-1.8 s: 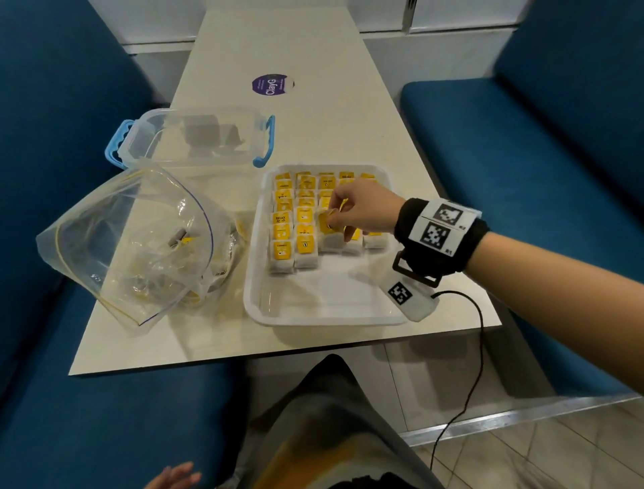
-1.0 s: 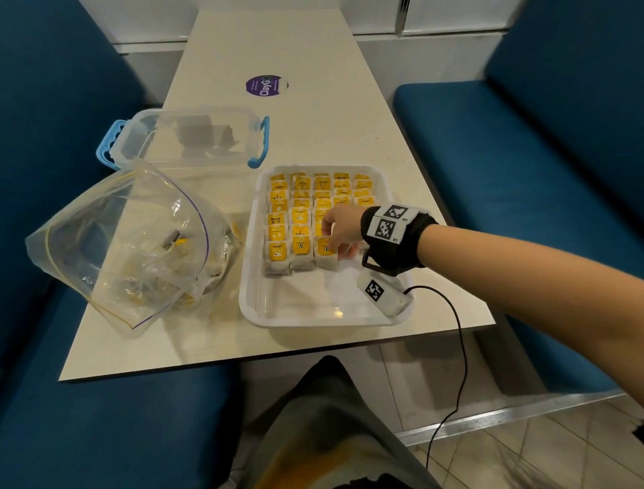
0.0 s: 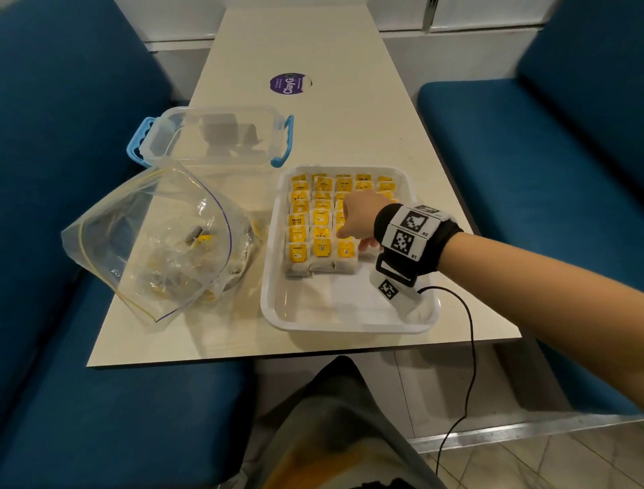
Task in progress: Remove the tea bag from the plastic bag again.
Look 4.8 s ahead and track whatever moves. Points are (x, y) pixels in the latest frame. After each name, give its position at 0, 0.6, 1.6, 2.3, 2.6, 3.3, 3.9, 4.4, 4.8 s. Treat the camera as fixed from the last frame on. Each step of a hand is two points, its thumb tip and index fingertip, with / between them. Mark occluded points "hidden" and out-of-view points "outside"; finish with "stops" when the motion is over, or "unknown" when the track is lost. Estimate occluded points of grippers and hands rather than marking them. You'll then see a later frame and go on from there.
clear plastic zip bag: (163, 244) (163, 244) (188, 263) (195, 266) (194, 254) (190, 227) (152, 250) stops
bunch of tea bags: hidden hidden hidden hidden (205, 253) (173, 218) (126, 254) (251, 274) (293, 271)

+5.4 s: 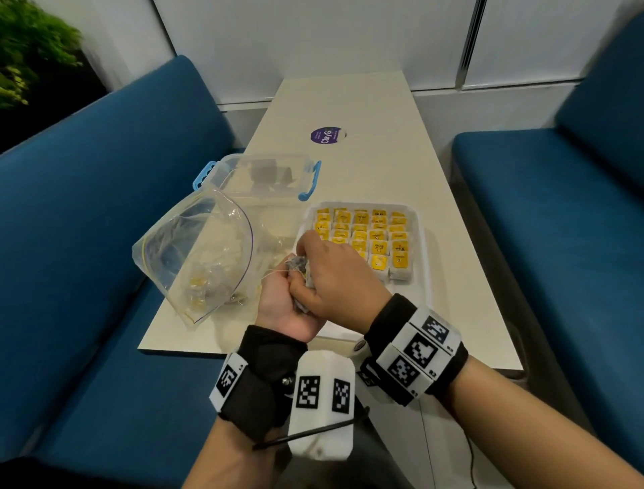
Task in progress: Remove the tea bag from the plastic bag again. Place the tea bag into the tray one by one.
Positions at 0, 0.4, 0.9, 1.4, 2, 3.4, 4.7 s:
bunch of tea bags: (299, 277) (294, 293) (290, 284) (300, 277) (305, 267) (316, 269) (323, 281)
tea bag with yellow tag: hidden hidden hidden (311, 254) (320, 239) (352, 239) (382, 271)
left hand: (301, 259)/(316, 254) (302, 271)/(313, 268) (304, 256)/(320, 251) (302, 252)/(320, 247) (308, 245)/(326, 238) (316, 251)/(328, 245) (319, 260)/(337, 257)
right hand: (285, 265)/(294, 246) (280, 280)/(290, 266) (290, 275)/(286, 257) (309, 257)/(294, 256) (301, 247)/(307, 231) (356, 231)/(354, 230) (390, 263)/(384, 261)

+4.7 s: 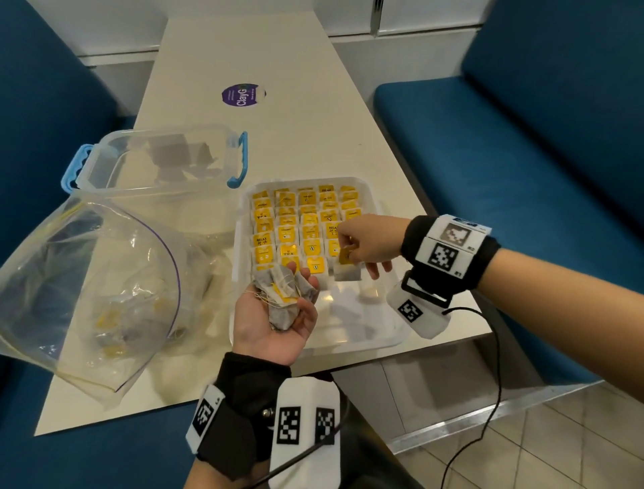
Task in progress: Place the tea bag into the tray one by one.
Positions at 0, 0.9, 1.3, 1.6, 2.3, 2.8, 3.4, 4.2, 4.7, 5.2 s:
tea bag with yellow tag: hidden hidden hidden hidden hidden (287, 283) (289, 282) (304, 277) (320, 289) (326, 269)
left hand: (273, 267)/(295, 260) (271, 268)/(294, 262) (267, 267)/(291, 262) (270, 263)/(292, 257) (278, 264)/(300, 260) (271, 261)/(301, 256) (270, 260)/(296, 255) (272, 257)/(298, 257) (278, 253)/(303, 254) (279, 255)/(305, 253)
right hand: (354, 251)/(348, 252) (343, 263)/(341, 256) (339, 259)/(346, 253) (288, 224)/(293, 218) (281, 291)/(270, 270) (289, 281)/(291, 272) (297, 282)/(298, 270) (301, 267)/(272, 276) (315, 268)/(290, 268) (315, 249)/(298, 255)

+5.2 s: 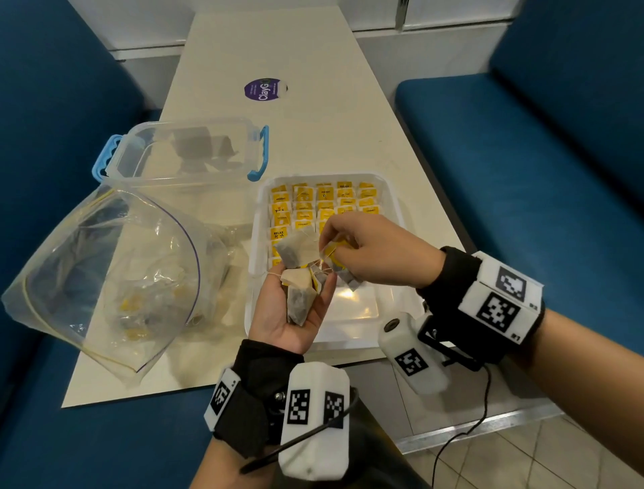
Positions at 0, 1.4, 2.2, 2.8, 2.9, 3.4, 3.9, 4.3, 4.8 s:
bunch of tea bags: (300, 279) (303, 290) (293, 298) (286, 301) (286, 301) (289, 299) stops
tea bag with yellow tag: (343, 264) (348, 258) (384, 244) (385, 264) (387, 266) (384, 264) stops
left hand: (296, 249)/(322, 247) (303, 251)/(313, 259) (291, 259)/(298, 268) (282, 263)/(290, 272) (281, 263)/(291, 272) (285, 262)/(293, 270) (285, 259)/(295, 266) (287, 254)/(307, 259) (267, 245)/(304, 260)
right hand: (333, 244)/(316, 249) (337, 246)/(316, 248) (380, 227)/(377, 227) (378, 245)/(371, 245) (378, 248)/(372, 248) (376, 245)/(372, 245) (360, 229)/(363, 226) (299, 286)/(289, 273) (300, 260)/(282, 257)

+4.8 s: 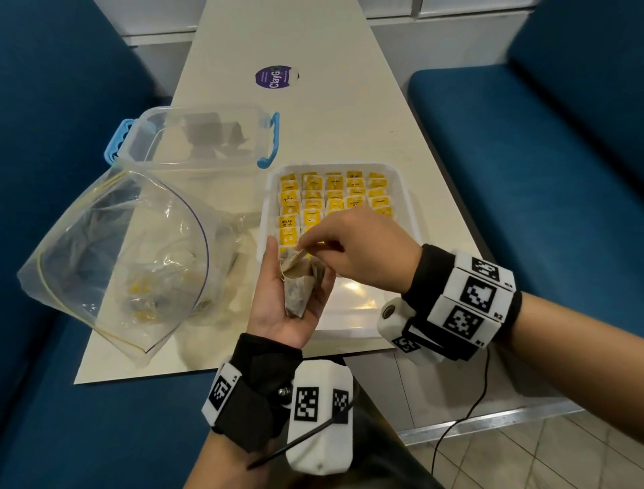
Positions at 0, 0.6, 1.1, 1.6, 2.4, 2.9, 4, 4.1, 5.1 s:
bunch of tea bags: (299, 286) (291, 292) (253, 293) (233, 303) (236, 300) (235, 302) (236, 300) (235, 301) (271, 295)
tea bag with yellow tag: (295, 261) (318, 232) (300, 234) (289, 272) (288, 276) (286, 276) (290, 274) (288, 275) hidden
left hand: (275, 231)/(312, 247) (296, 252)/(308, 254) (247, 255)/(255, 259) (226, 265)/(234, 266) (226, 264)/(236, 264) (226, 265)/(234, 265) (225, 264)/(235, 262) (224, 264)/(235, 265) (268, 255)/(285, 254)
right hand: (308, 246)/(289, 243) (323, 223)/(315, 209) (302, 219)/(287, 216) (297, 263)/(284, 260) (286, 260)/(284, 262) (285, 261)/(281, 262) (290, 257)/(289, 254) (292, 258)/(291, 257) (260, 291)/(253, 271)

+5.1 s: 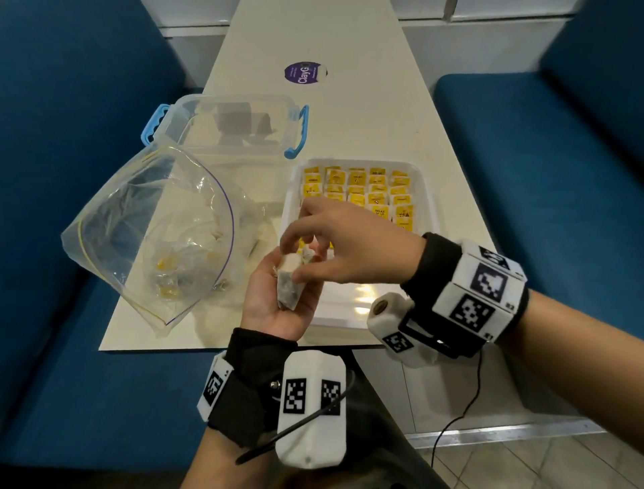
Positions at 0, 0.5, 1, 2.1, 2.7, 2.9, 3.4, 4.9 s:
bunch of tea bags: (292, 279) (302, 284) (302, 278) (263, 277) (258, 279) (258, 279) (261, 279) (317, 265)
tea bag with yellow tag: hidden (311, 276) (309, 247) (331, 261) (330, 264) (329, 263) (328, 263) hidden
left hand: (291, 242)/(310, 240) (302, 243)/(323, 248) (298, 244)/(322, 240) (254, 250)/(270, 246) (249, 251)/(264, 246) (249, 251)/(264, 246) (253, 251)/(267, 247) (307, 235)/(331, 226)
right hand: (284, 273)/(278, 254) (310, 277)/(305, 270) (314, 224)/(298, 230) (336, 260)/(333, 250) (325, 258)/(330, 253) (333, 245)/(331, 245) (329, 254)/(330, 245) (316, 235)/(307, 232)

